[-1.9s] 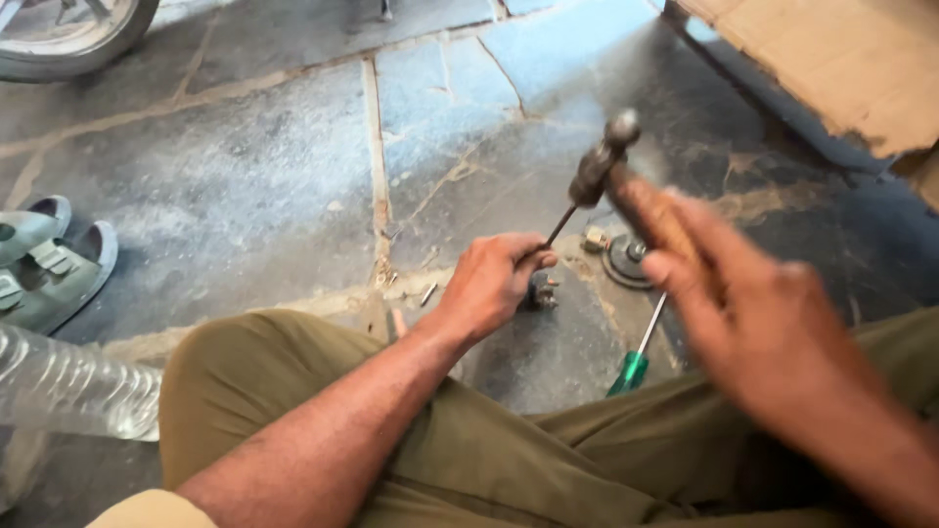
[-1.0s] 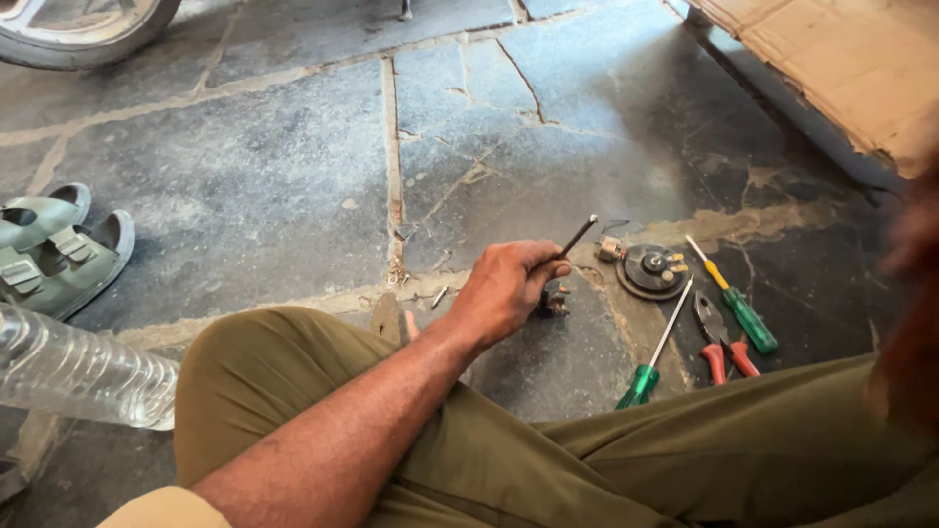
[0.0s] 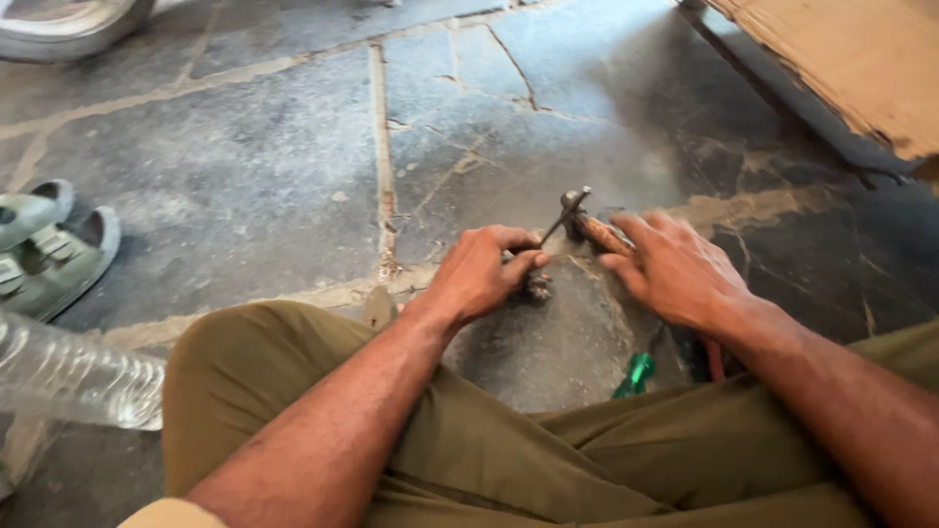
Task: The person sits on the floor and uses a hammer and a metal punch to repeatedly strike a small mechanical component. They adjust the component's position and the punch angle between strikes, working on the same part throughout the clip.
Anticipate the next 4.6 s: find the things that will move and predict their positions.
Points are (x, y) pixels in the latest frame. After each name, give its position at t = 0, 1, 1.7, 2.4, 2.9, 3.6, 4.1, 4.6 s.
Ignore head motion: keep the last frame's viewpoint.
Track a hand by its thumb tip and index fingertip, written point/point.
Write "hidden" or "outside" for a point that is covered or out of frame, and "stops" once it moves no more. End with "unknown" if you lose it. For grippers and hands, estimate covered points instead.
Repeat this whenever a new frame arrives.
ball-peen hammer with wooden handle: (602, 235) (599, 231) (599, 231) (606, 225) (638, 186) (683, 126) (627, 260) (638, 210)
thin metal punch: (555, 229) (613, 229) (599, 239) (575, 239) (566, 237) (570, 238) (564, 267) (568, 240)
small cylindrical metal component with terminals: (534, 286) (549, 297) stops
left hand: (546, 255)/(538, 244) (541, 321)/(545, 273) (544, 311)/(547, 270) (569, 263)/(565, 254) (564, 256)/(564, 248) (562, 258)/(562, 253) (542, 256)/(566, 244) (518, 277)/(544, 238)
right hand: (598, 258)/(609, 214) (647, 189)/(620, 220) (615, 209)/(601, 231) (603, 285)/(622, 228) (644, 226)/(665, 194) (684, 260)/(695, 206) (620, 297)/(632, 238) (642, 242)/(658, 209)

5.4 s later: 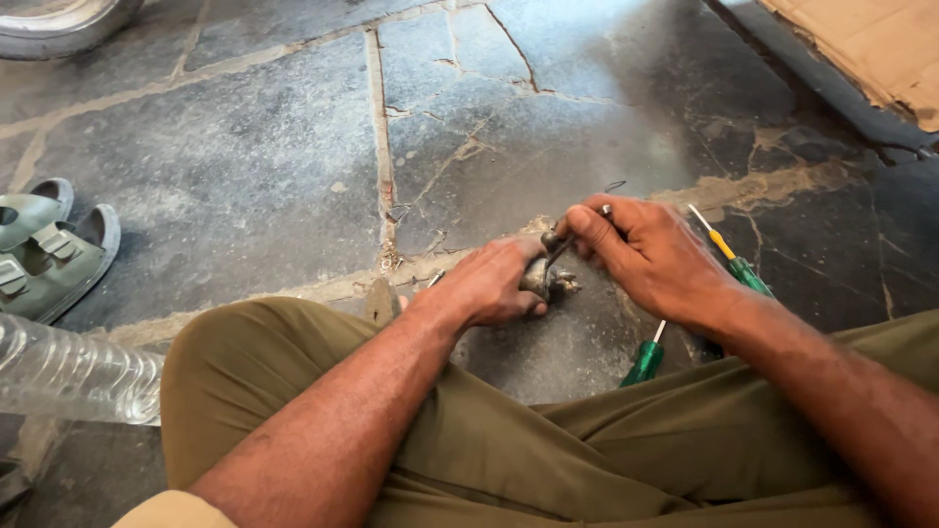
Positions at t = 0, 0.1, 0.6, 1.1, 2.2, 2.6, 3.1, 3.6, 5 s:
ball-peen hammer with wooden handle: (562, 241) (562, 241) (562, 241) (562, 241) (562, 241) (562, 241) (562, 241) hidden (595, 248)
thin metal punch: (566, 242) (570, 242) (599, 241) (585, 232) (572, 238) (592, 243) (582, 251) (590, 236) (565, 226)
small cylindrical metal component with terminals: (544, 279) (544, 285) (539, 300) (527, 297) (535, 289) (549, 289) (552, 278) (549, 288) (548, 292)
left hand: (543, 309)/(546, 259) (537, 312)/(543, 276) (536, 331)/(550, 275) (525, 321)/(540, 268) (528, 319)/(537, 266) (545, 327)/(542, 277) (551, 321)/(540, 259) (546, 328)/(547, 262) (569, 245)/(561, 242)
right hand: (576, 220)/(570, 235) (584, 203)/(572, 238) (611, 205)/(594, 239) (602, 191)/(588, 226) (585, 197)/(576, 234) (602, 207)/(587, 238) (590, 222)/(583, 248) (606, 203)/(592, 231) (614, 280)/(611, 230)

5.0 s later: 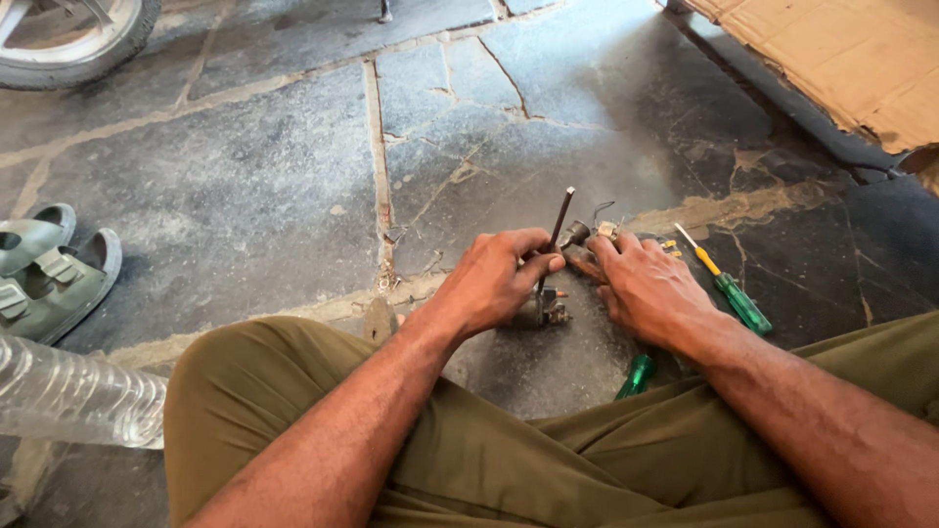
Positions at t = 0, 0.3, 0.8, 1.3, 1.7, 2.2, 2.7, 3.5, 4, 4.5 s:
ball-peen hammer with wooden handle: (584, 264) (598, 232) (757, 218) (674, 211) (653, 230) (625, 248) (780, 227) (616, 225) (897, 278) (643, 226)
right hand: (603, 294)/(599, 246) (610, 247)/(616, 222) (767, 148)/(736, 170) (679, 253)/(695, 163) (657, 263)/(668, 187) (628, 283)/(637, 214) (649, 260)/(662, 190) (625, 269)/(643, 204) (639, 262)/(649, 210) (652, 264)/(657, 203)

